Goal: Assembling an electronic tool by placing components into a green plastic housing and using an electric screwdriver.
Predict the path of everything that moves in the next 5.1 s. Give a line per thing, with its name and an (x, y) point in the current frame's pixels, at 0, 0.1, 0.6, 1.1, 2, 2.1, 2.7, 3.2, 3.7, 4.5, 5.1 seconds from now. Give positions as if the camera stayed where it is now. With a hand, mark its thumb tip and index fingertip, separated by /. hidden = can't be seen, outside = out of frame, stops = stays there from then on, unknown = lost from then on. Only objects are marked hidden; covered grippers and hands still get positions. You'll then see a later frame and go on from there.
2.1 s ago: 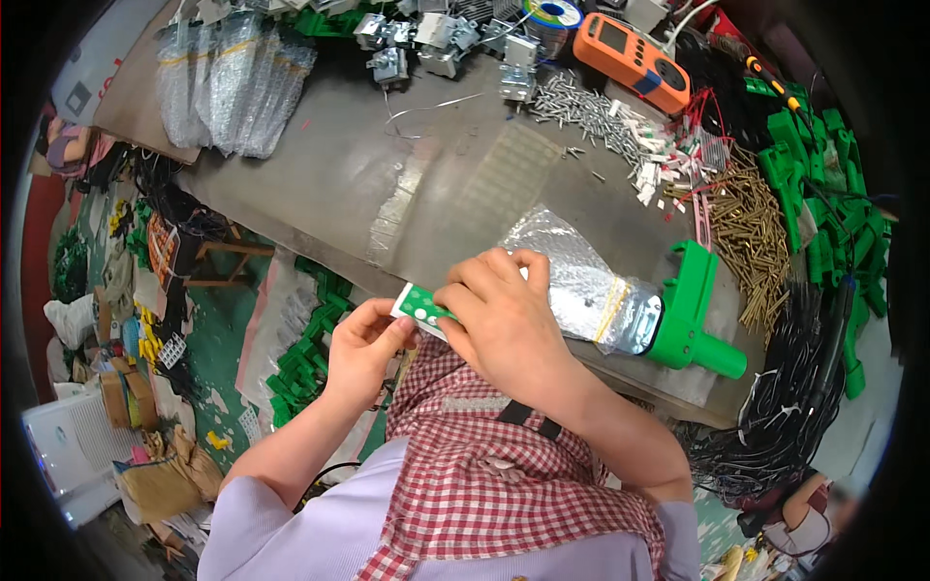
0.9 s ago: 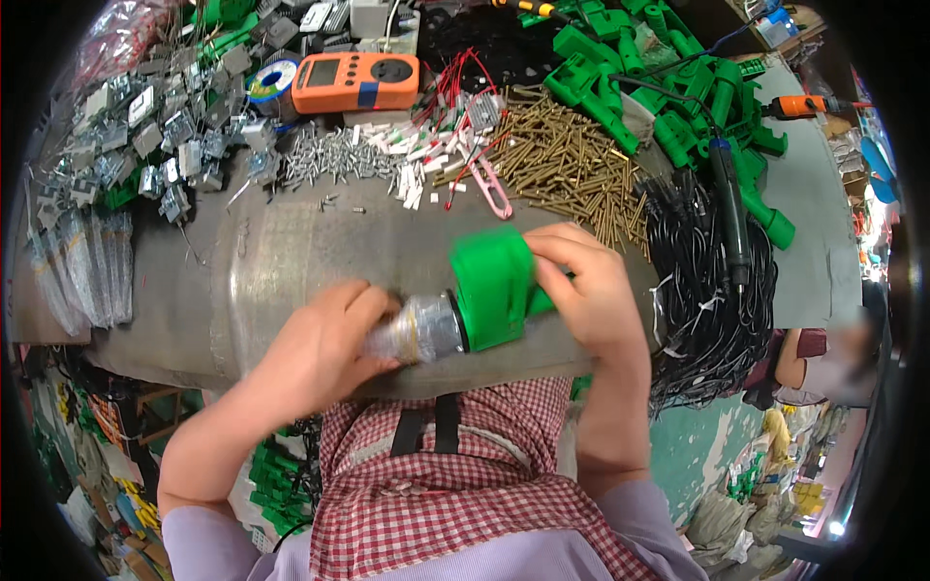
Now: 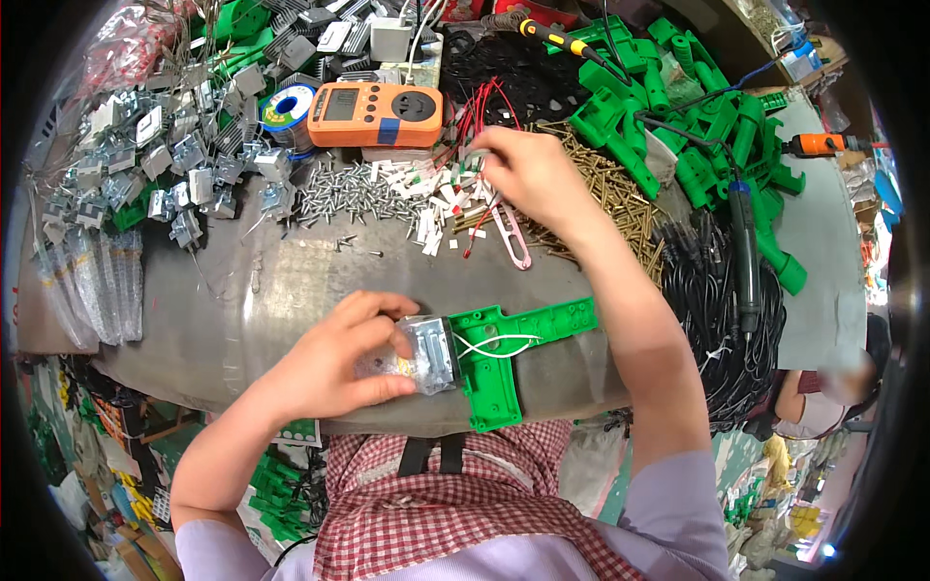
green tool housing with bubble-wrapped metal plate: (453, 354) (452, 356) (452, 356) (452, 356) (471, 362) (467, 367) (462, 371) (466, 368) (466, 372) (466, 361) (475, 361)
small indicator light with red wires: (474, 160) (509, 178) (491, 217) (484, 342) (559, 311) (536, 330) (495, 357) (564, 302) (539, 326) (504, 315) (508, 318)
left hand: (410, 386)/(400, 357) (415, 344)/(404, 330) (461, 228)/(451, 218) (430, 355)/(422, 341) (465, 343)/(458, 333) (456, 339)/(451, 333) (455, 342)/(451, 332) (458, 341)/(458, 330) (461, 338)/(456, 326) (474, 353)/(470, 323) (467, 362)/(459, 309)
right hand: (486, 160)/(477, 148) (512, 165)/(494, 156) (508, 205)/(492, 193) (522, 334)/(519, 321) (532, 327)/(528, 310) (513, 336)/(511, 319) (510, 357)/(506, 343) (554, 291)/(536, 289) (505, 325)/(512, 318) (503, 315)/(504, 311) (497, 347)/(504, 335)

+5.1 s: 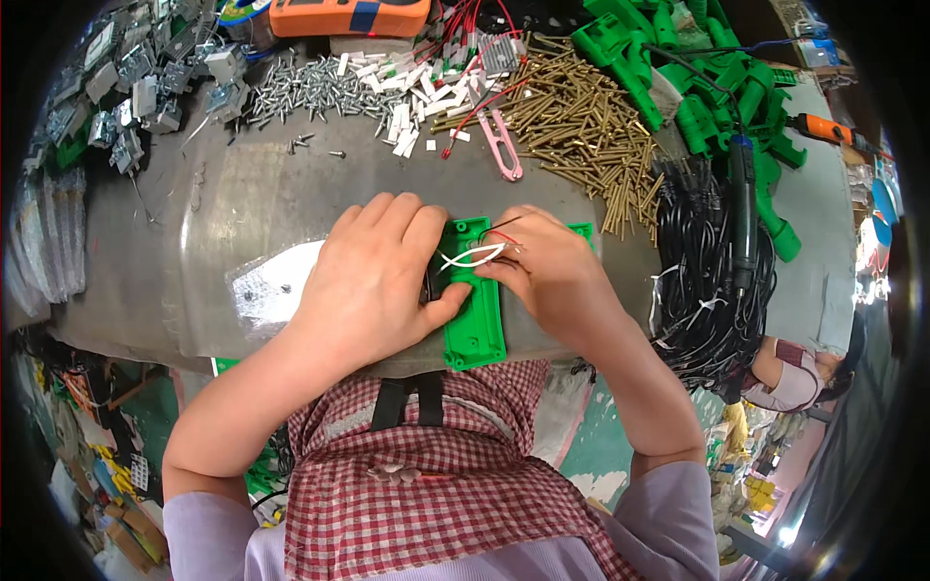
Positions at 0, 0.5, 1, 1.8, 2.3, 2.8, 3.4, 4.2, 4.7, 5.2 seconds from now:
green tool housing with bubble-wrapped metal plate: (455, 288) (471, 301) (451, 290) (433, 280) stops
small indicator light with red wires: (497, 237) (492, 243) (470, 249) (493, 213) (460, 193) (457, 189) (475, 192) (462, 187) (458, 191) (450, 202)
left hand: (444, 289)/(437, 223) (467, 278)/(481, 220) (438, 245)/(430, 230) (440, 303)/(440, 294) (440, 202)/(449, 185) (439, 199)/(440, 192) (442, 205)/(437, 201) (405, 202)/(420, 152) (412, 215)/(407, 204) (392, 245)/(399, 228)
right hand: (482, 271)/(491, 257) (483, 262)/(489, 250) (481, 276)/(496, 264) (471, 231)/(476, 216) (452, 222)/(463, 224) (454, 224)/(467, 235) (458, 225)/(460, 226) (447, 233)/(454, 230) (445, 244)/(454, 242) (441, 255)/(455, 251)

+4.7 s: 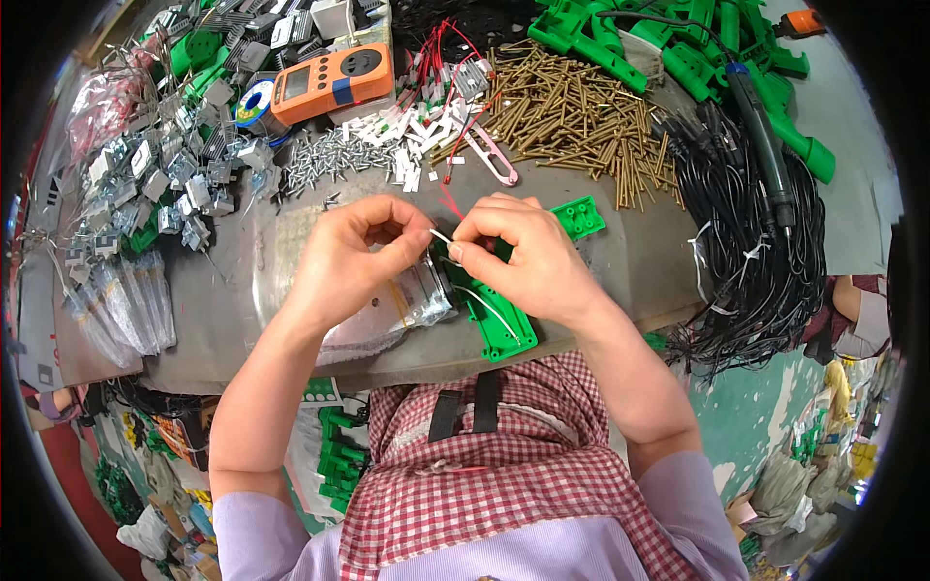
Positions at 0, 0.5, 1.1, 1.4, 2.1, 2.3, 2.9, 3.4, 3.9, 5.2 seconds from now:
small indicator light with red wires: (455, 209) (451, 220) (449, 221) (465, 212) (490, 230) (490, 230) (490, 230) (460, 240) (456, 226) (453, 226)
left hand: (426, 238)/(424, 230) (420, 266)/(422, 252) (355, 202)/(343, 219) (444, 252)/(440, 235) (487, 275)/(482, 268) (489, 278)/(483, 273) (441, 274)/(436, 262) (444, 243)/(444, 237) (437, 240)/(435, 232) (438, 238)/(438, 228)
right hand: (457, 255)/(468, 253) (458, 266)/(470, 260) (455, 260)/(470, 257) (460, 256)/(471, 253) (520, 276)/(514, 257) (516, 272)/(521, 266) (545, 252)/(547, 231) (469, 256)/(484, 243) (473, 249)/(492, 226) (453, 246)/(461, 244)

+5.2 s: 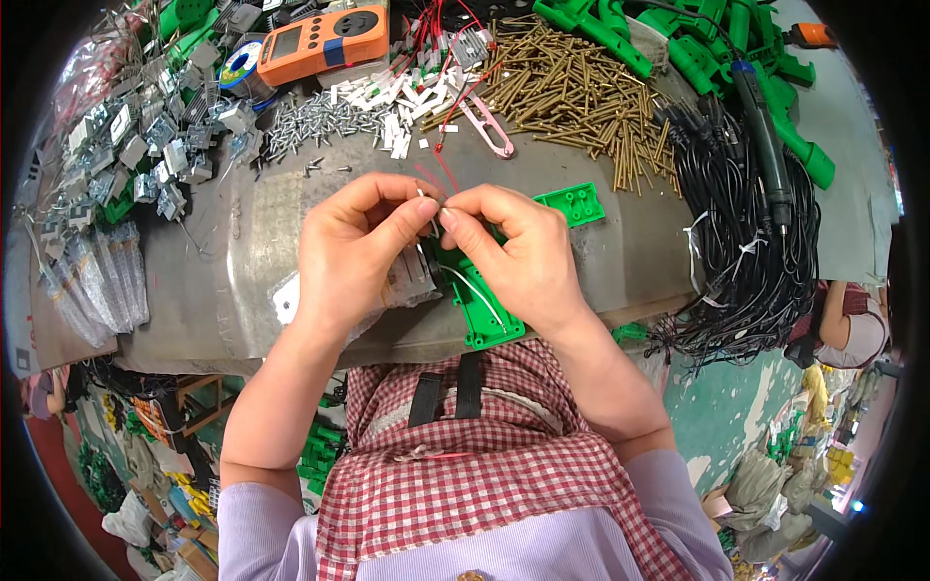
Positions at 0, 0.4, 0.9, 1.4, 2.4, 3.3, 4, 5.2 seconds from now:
small indicator light with red wires: (443, 196) (445, 193) (431, 188) (425, 186) (430, 183) (430, 185) (456, 169) (453, 176)
left hand: (426, 208)/(427, 197) (431, 210)/(429, 198) (409, 205)/(399, 201) (385, 235)/(396, 220) (389, 224)/(388, 220) (381, 224)/(383, 226) (399, 155)/(385, 154) (382, 213)/(377, 205)
right hand: (443, 218)/(451, 216) (448, 217)/(454, 217) (430, 230)/(440, 221) (429, 239)/(437, 232) (428, 236)/(436, 228) (432, 247)/(433, 236) (438, 231)/(452, 227) (434, 234)/(449, 230)

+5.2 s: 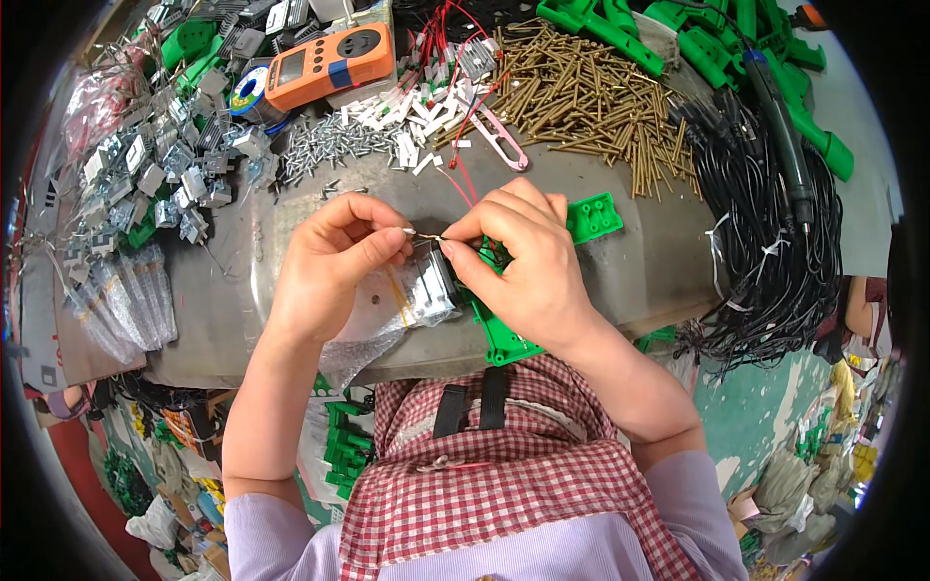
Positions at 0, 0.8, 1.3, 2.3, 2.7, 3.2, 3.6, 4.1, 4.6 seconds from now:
small indicator light with red wires: (466, 193) (489, 190) (488, 214) (484, 261) stops
black power cord: hidden hidden hidden (797, 250) (866, 267) (714, 227) (689, 221) stops
small white insulating sleeve: (408, 231) (424, 234) (430, 244) (448, 270) stops
left hand: (397, 233)/(393, 225) (416, 247)/(411, 224) (402, 247)/(400, 235) (442, 342)/(396, 219) (721, 441)/(750, 340) (501, 238)/(539, 211) (413, 164)/(409, 159) (484, 192)/(490, 175) (500, 194)/(491, 177)
right hand: (451, 252)/(465, 248) (461, 255)/(471, 243) (436, 267)/(439, 243) (792, 235)/(806, 221) unknown

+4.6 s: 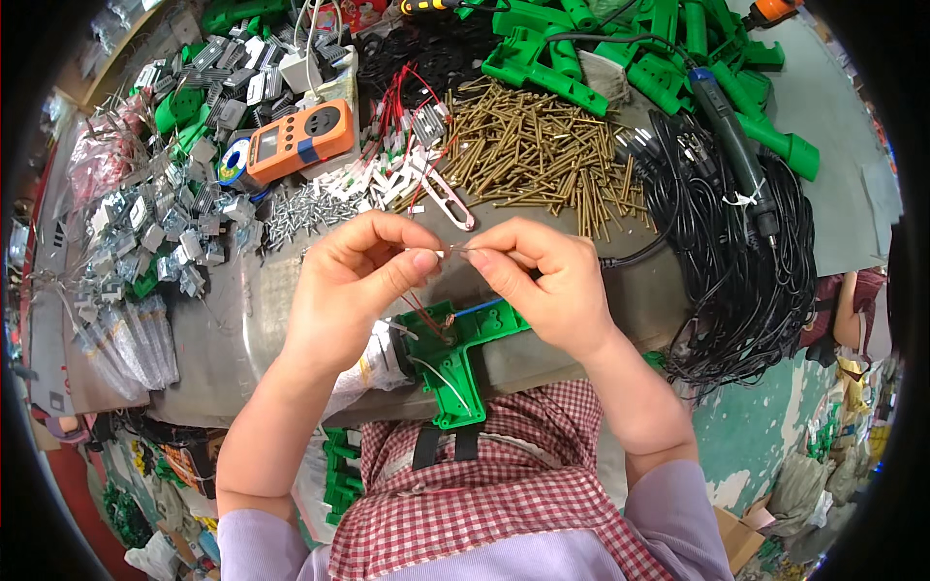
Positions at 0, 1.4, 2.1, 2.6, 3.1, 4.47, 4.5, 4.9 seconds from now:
small indicator light with red wires: (429, 320) (429, 320) (429, 320) (429, 320) (429, 320) (439, 344) (439, 344) (451, 339)
black power cord: (625, 260) (640, 267) (544, 279) (602, 277) stops
small white insulating sleeve: (439, 254) (458, 231) hidden hidden hidden hidden hidden hidden
left hand: (431, 262)/(426, 246) (452, 240)/(450, 235) (433, 265)/(424, 262) (435, 411)/(447, 382) (416, 373)/(428, 353) (421, 329)/(412, 289) (421, 329)/(414, 286) (422, 323)/(405, 275)
right hand: (471, 258)/(475, 252) (489, 295)/(464, 243) (488, 273)/(476, 251) (458, 312)/(455, 300) (459, 314)/(456, 297) (457, 324)/(438, 313) (455, 322)/(439, 309) (452, 291)/(448, 274)

